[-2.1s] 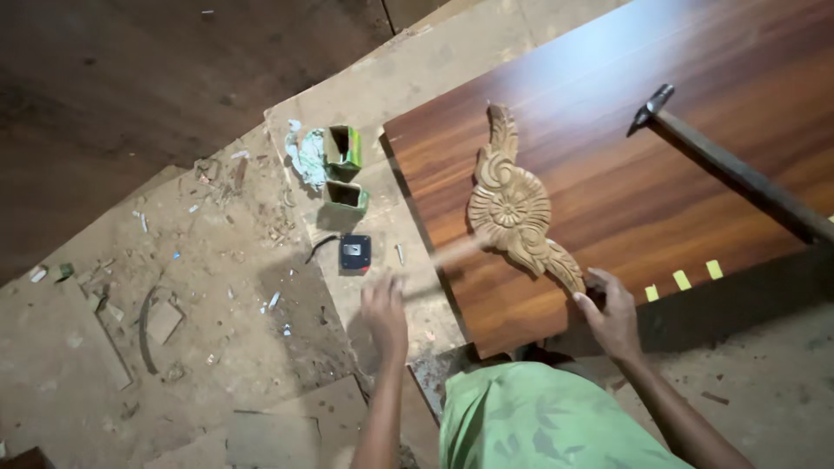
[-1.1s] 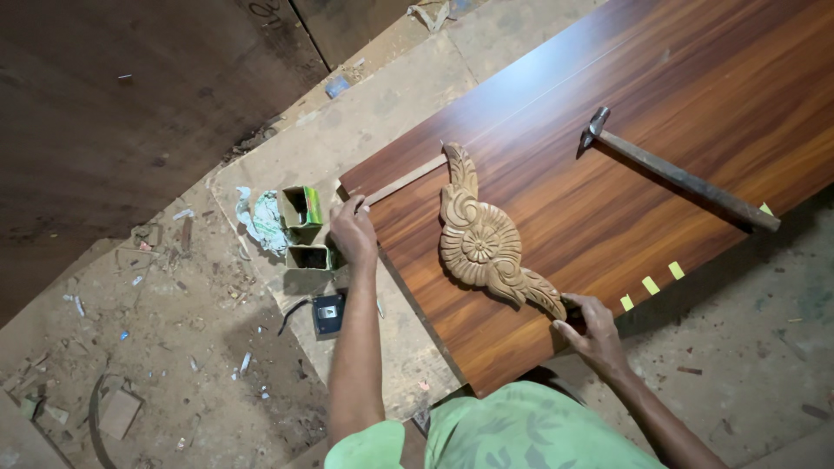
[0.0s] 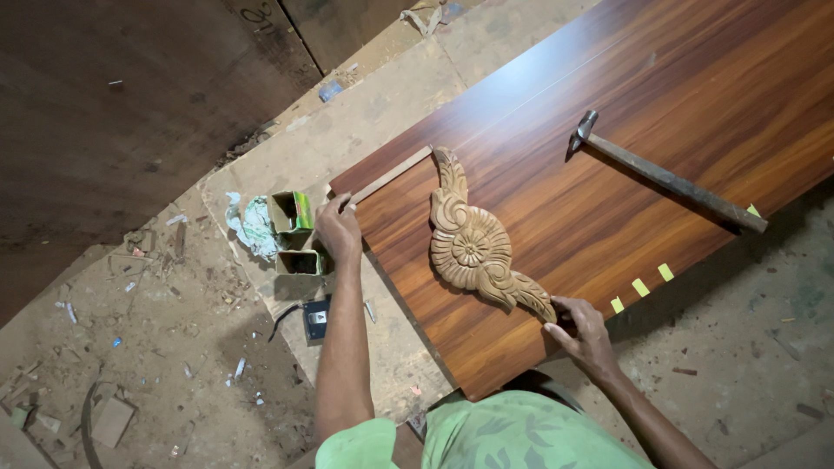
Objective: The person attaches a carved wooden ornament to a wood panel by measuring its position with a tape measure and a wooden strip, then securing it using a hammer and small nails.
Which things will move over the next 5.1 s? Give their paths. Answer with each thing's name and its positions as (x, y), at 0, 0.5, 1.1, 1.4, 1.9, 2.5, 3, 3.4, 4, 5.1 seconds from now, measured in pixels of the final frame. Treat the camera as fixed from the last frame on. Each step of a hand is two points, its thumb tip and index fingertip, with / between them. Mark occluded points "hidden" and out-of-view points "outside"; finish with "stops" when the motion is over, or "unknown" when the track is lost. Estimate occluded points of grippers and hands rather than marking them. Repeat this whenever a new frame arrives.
thin wooden strip: (388, 176) (388, 175) (418, 295) (504, 366) (508, 358) (507, 358) (501, 375) (523, 388) (546, 366) (570, 377)
left hand: (351, 206)/(347, 195) (351, 205)/(347, 193) (385, 319)/(381, 311) (460, 391)/(458, 378) (469, 390)/(466, 377) (468, 390)/(465, 376) (455, 406)/(453, 390) (486, 393)/(474, 366) (492, 339)/(490, 328) (490, 319)/(492, 297)
right hand: (546, 326)/(556, 300) (548, 325)/(555, 298) (587, 321)/(594, 294) (589, 323)/(596, 291) (587, 326)/(586, 296) (588, 338)/(572, 313) (597, 346)/(590, 323) (558, 397)/(549, 381) (606, 405)/(594, 385) (576, 380)/(570, 366)

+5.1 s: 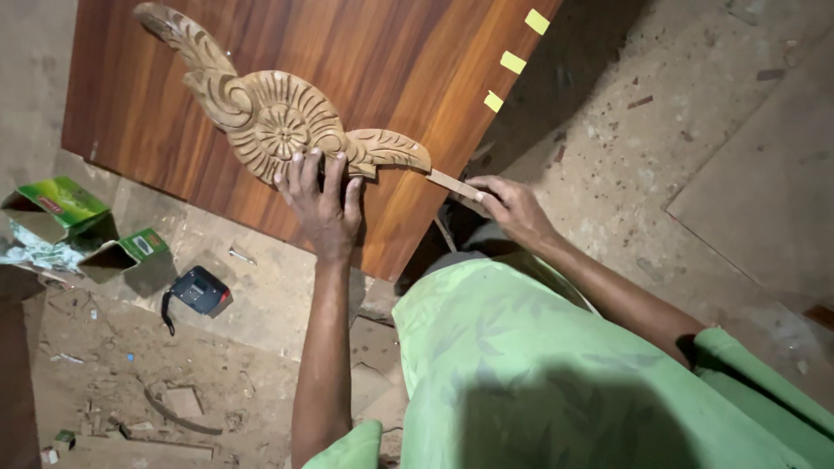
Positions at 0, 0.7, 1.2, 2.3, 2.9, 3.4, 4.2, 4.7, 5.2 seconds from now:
thin wooden strip: (474, 194) (471, 193) (469, 192) (469, 195) (469, 196) (468, 196) (470, 197) (471, 199) (404, 21)
left hand: (358, 180)/(340, 156) (356, 178)/(339, 155) (352, 176)/(338, 155) (353, 178)/(339, 156) (354, 181)/(338, 158) (351, 180)/(338, 158) (354, 183)/(339, 159) (351, 188)/(313, 165) (242, 135)/(191, 117)
right hand: (480, 194)/(471, 182) (476, 195)/(465, 181) (474, 193)/(465, 179) (476, 195)/(466, 181) (475, 197)/(465, 183) (474, 196)/(464, 183) (474, 197)/(464, 185) (478, 200)/(468, 189) (430, 27)/(401, 8)

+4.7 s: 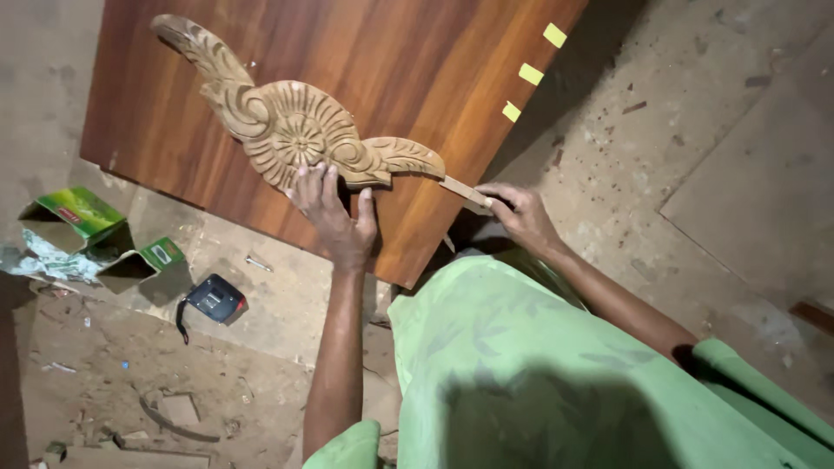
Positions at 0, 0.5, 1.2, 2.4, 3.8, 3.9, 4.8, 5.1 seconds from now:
thin wooden strip: (483, 201) (428, 27) outside outside outside outside outside (508, 149)
carved wooden ornament: (300, 137) (296, 128) (292, 118) (292, 110) (290, 110) (291, 111) (295, 129) (295, 129)
left hand: (366, 190)/(330, 168) (260, 139)/(210, 121) (284, 130)/(225, 114) (278, 128)/(231, 112) (273, 129)/(232, 112) (276, 129)/(233, 112) (281, 143)/(226, 133) (269, 147)/(213, 138)
right hand: (490, 201)/(480, 190) (453, 33)/(425, 15) outside outside outside outside outside (517, 153)/(506, 140)

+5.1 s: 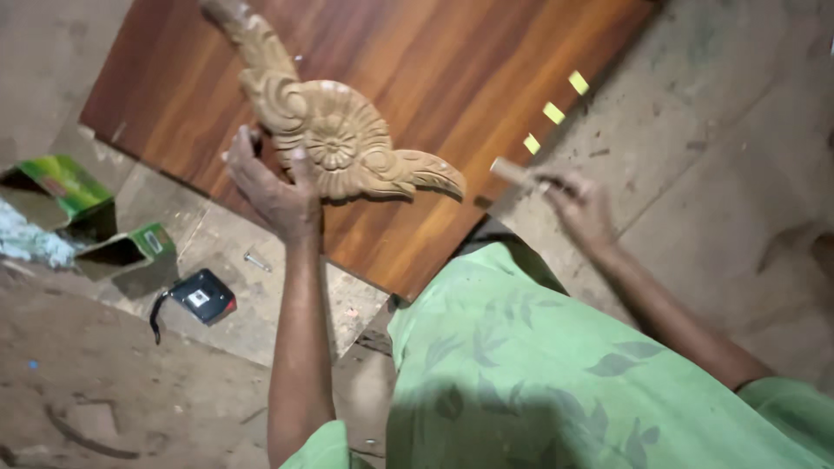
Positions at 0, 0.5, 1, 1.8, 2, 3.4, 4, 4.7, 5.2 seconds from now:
thin wooden strip: (528, 180) (493, 224) (490, 225) (503, 226) (452, 251) (422, 241) stops
left hand: (301, 146)/(244, 129) (292, 145)/(239, 128) (292, 146)/(238, 129) (289, 147)/(235, 129) (306, 232)/(274, 220) (388, 273)/(364, 278) (393, 271)/(363, 279) (393, 270)/(366, 276) (394, 271)/(369, 275)
right hand: (537, 185)/(527, 171) (493, 226)/(486, 215) (489, 226)/(483, 216) (505, 228)/(500, 216) (467, 253)/(461, 239) (427, 253)/(411, 250) (484, 213)/(474, 211) (509, 159)/(500, 143) (501, 153)/(492, 138)

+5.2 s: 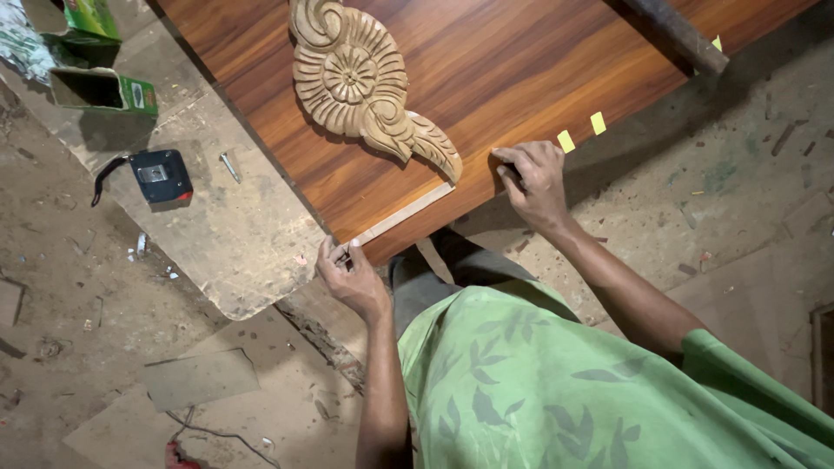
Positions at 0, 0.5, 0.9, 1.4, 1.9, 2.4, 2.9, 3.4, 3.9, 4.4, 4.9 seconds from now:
hammer with wooden handle: (662, 13) (662, 13) (662, 13) (662, 13) (662, 13) (662, 13) (662, 13) (662, 13) (639, 14) (553, 291) (541, 300)
left hand: (356, 245)/(330, 238) (356, 245)/(332, 237) (358, 246)/(318, 242) (357, 243)/(322, 241) (359, 242)/(325, 239) (359, 241)/(326, 237) (432, 175)/(442, 126) (433, 165)/(449, 133) (432, 164)/(447, 133) (430, 159)/(447, 128) (426, 153)/(446, 126)
right hand: (500, 170)/(497, 152) (483, 161)/(482, 146) (458, 160)/(469, 145) (457, 161)/(469, 147) (456, 160)/(469, 143) (456, 159)/(473, 143) (457, 158)/(474, 139) (456, 159)/(472, 145) (601, 45)/(611, 33) (528, 256)/(522, 216) (523, 257)/(520, 224)

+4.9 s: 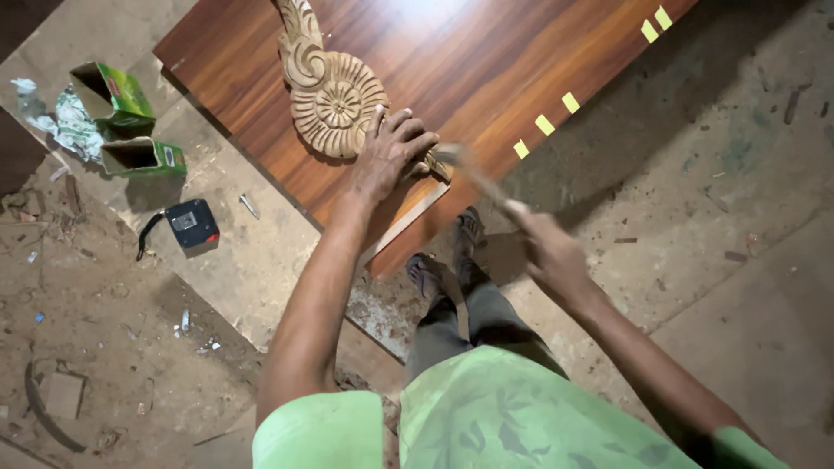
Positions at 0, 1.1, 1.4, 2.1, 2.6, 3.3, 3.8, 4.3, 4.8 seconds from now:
thin wooden strip: (407, 220) (407, 220) (407, 220) (256, 65) (229, 33) (231, 33) (213, 33) (203, 39) (204, 31)
hammer with wooden handle: (516, 214) (521, 214) (521, 173) (475, 18) outside stops
left hand: (422, 166)/(435, 137) (426, 165)/(435, 134) (425, 175)/(426, 134) (257, 98)/(254, 75) (248, 48)/(246, 24) (255, 43)/(254, 25) (248, 32)/(221, 4) (205, 65)/(156, 74) (204, 63)/(154, 64)
right hand: (530, 238)/(518, 204) (527, 240)/(519, 206) (538, 222)/(535, 178) (484, 70)/(481, 32) (404, 59)/(393, 26) (342, 41)/(324, 23) (273, 5)/(263, 4) (272, 2)/(257, 8) (276, 1)/outside

